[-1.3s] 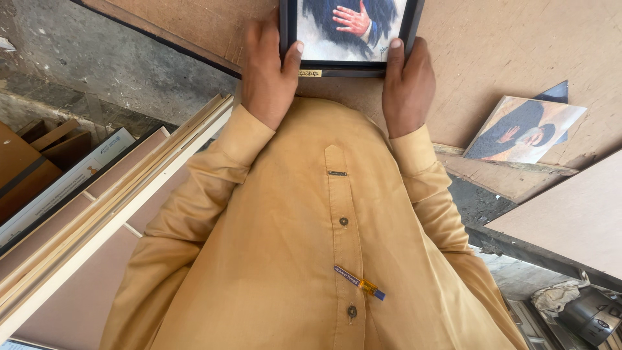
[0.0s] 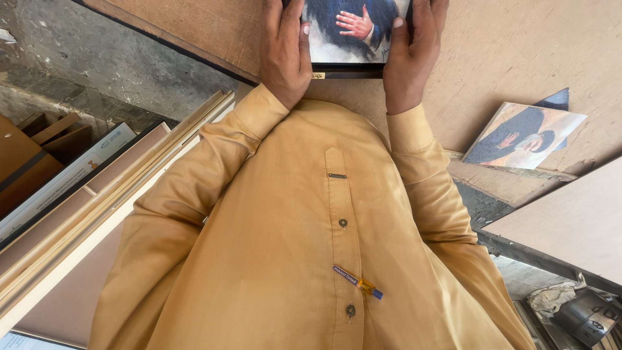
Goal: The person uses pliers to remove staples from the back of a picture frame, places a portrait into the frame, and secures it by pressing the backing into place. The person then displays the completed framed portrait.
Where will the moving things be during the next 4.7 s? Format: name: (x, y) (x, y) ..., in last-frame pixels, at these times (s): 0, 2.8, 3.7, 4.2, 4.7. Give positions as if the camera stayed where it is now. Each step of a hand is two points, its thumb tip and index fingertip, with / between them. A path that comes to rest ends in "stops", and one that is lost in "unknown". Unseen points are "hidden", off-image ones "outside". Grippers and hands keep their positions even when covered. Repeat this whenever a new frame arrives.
black framed portrait: (352, 31) (357, 16) (400, 35) outside outside
left hand: (303, 24)/outside (286, 14)/outside (326, 34)/outside (347, 168)/(370, 169) (155, 255)/(174, 248)

